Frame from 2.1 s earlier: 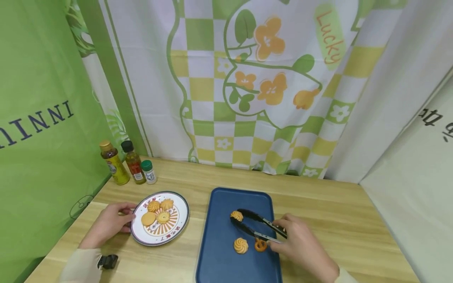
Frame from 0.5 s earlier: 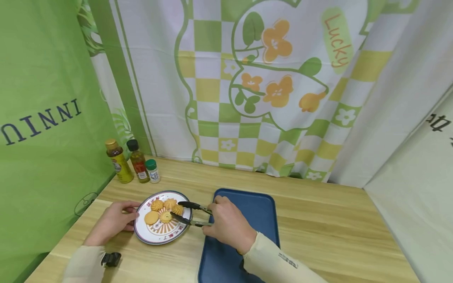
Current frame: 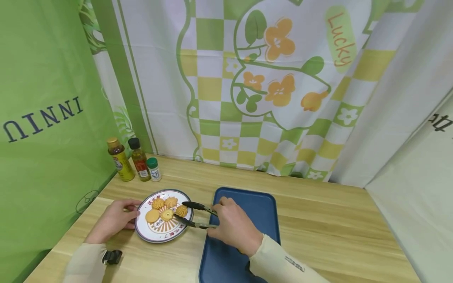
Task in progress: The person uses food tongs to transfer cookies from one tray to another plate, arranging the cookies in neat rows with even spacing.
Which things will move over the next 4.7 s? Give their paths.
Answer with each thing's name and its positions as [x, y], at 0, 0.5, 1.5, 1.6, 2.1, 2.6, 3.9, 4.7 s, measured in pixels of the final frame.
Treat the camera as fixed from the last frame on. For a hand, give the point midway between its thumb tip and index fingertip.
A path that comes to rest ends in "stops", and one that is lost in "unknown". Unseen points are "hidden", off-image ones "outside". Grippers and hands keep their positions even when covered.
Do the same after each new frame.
black and steel food tongs: [204, 218] [215, 223] [262, 249] [265, 251] [272, 259] [271, 259] [236, 235] [201, 231]
rosette swirl butter cookie: [244, 245] [244, 245] [244, 245] [244, 245] [244, 245] [243, 246] [211, 224] [176, 223]
right hand: [213, 219] [225, 227] [273, 257] [276, 258] [284, 265] [283, 265] [248, 241] [213, 234]

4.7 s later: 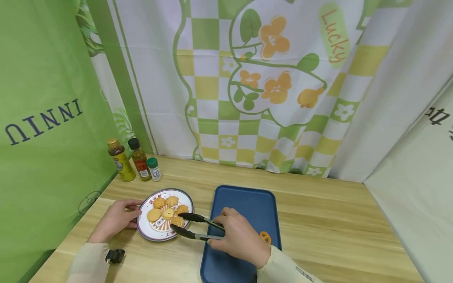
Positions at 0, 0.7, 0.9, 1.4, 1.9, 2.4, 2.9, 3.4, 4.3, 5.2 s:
black and steel food tongs: [202, 228] [183, 229] [183, 229] [199, 225] [221, 232] [250, 236] [275, 243] [289, 254] [289, 255] [246, 241]
rosette swirl butter cookie: [177, 222] [161, 225] stops
pretzel-shaped cookie: [265, 238] [265, 238] [265, 238] [265, 238] [265, 238] [265, 238] [265, 238] [265, 238] [263, 241] [222, 230]
right hand: [214, 231] [199, 231] [199, 230] [211, 228] [233, 237] [263, 244] [287, 251] [303, 261] [303, 261] [258, 247]

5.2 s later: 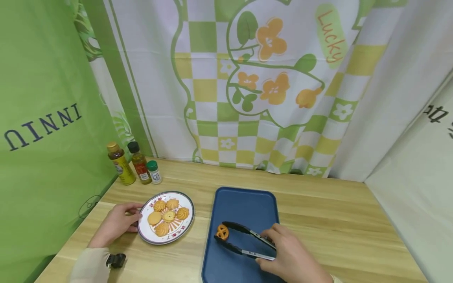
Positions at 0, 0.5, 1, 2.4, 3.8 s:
black and steel food tongs: [247, 242] [211, 234] [199, 230] [239, 225] hidden
pretzel-shaped cookie: [222, 232] [188, 227] [176, 225] stops
right hand: [259, 249] [225, 237] [212, 234] [250, 231] unknown

